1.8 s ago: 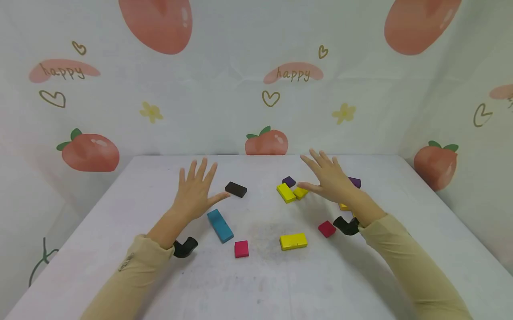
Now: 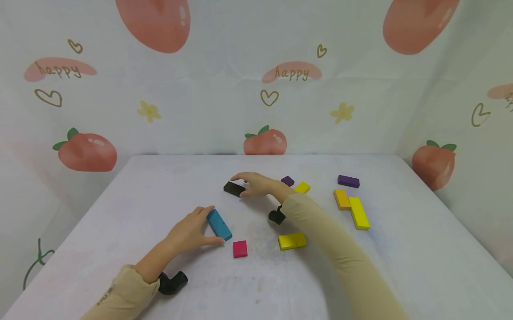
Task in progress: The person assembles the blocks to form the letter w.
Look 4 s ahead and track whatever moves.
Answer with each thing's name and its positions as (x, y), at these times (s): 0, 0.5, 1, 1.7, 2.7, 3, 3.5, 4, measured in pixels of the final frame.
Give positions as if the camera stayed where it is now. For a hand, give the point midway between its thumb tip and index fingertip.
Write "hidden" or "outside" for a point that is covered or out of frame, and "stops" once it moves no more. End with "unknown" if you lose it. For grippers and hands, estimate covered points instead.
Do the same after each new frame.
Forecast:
long blue block: (219, 226) (219, 225) (219, 226) (226, 215) stops
dark brown block: (234, 189) (234, 189) (234, 189) (234, 189) (235, 189) (234, 189) (229, 184) (218, 184)
left hand: (214, 226) (214, 227) (215, 226) (222, 215) stops
right hand: (233, 189) (228, 192) (228, 192) (229, 191) (229, 191) (228, 190) (222, 186) (211, 186)

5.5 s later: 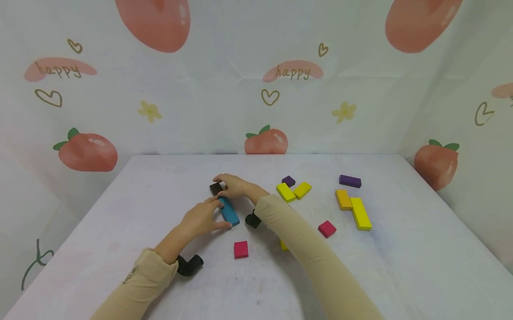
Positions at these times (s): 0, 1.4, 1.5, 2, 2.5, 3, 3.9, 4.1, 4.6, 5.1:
red square block: (241, 250) (241, 250) (241, 250) (241, 250) (240, 250) (240, 250) (242, 243) (244, 236) (246, 230) (245, 228)
right hand: (212, 188) (238, 205) (240, 212) (239, 243) (238, 252) (239, 253) (241, 245) (243, 240) (244, 234) (243, 230)

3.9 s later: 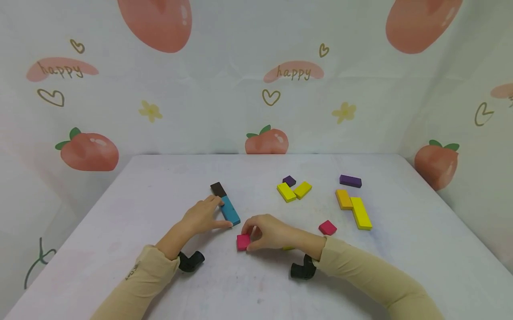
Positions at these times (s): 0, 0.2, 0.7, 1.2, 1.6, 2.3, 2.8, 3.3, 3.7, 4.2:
red square block: (243, 242) (245, 236) (247, 229) stops
right hand: (242, 245) (244, 239) (245, 233) (244, 230) (244, 229) (243, 228) (248, 223) (263, 204) (278, 190) (282, 193)

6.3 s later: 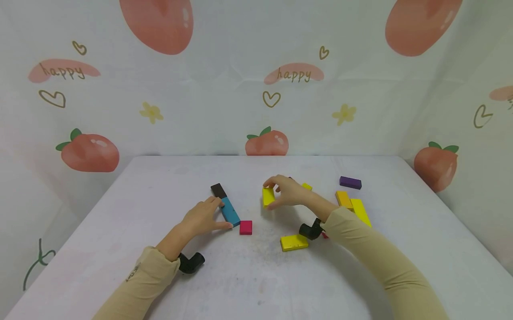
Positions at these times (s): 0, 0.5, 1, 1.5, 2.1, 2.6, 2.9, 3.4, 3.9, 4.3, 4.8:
yellow rectangular block: (269, 196) (262, 203) (260, 209) (259, 212) stops
right hand: (263, 199) (256, 203) (253, 209) (252, 212) (256, 214) (256, 215) unknown

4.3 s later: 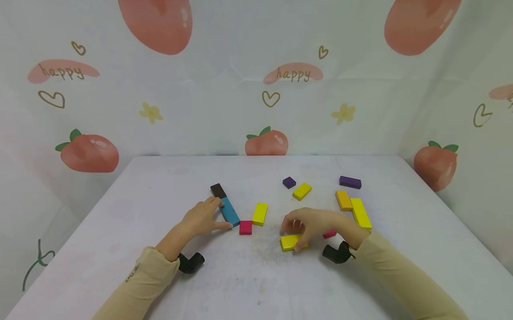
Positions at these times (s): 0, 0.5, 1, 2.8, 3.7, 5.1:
yellow rectangular block: (292, 243) (292, 242) (292, 238) (277, 195) (271, 194) (268, 195)
right hand: (286, 244) (288, 247) (287, 242) (274, 197) (268, 196) (270, 191)

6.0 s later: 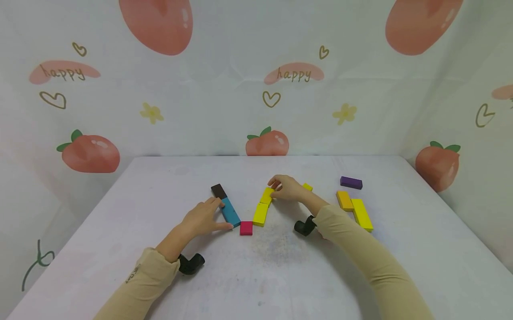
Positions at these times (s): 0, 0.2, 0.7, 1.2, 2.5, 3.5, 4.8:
small purple square block: hidden hidden hidden hidden (288, 182) (282, 184) (276, 186)

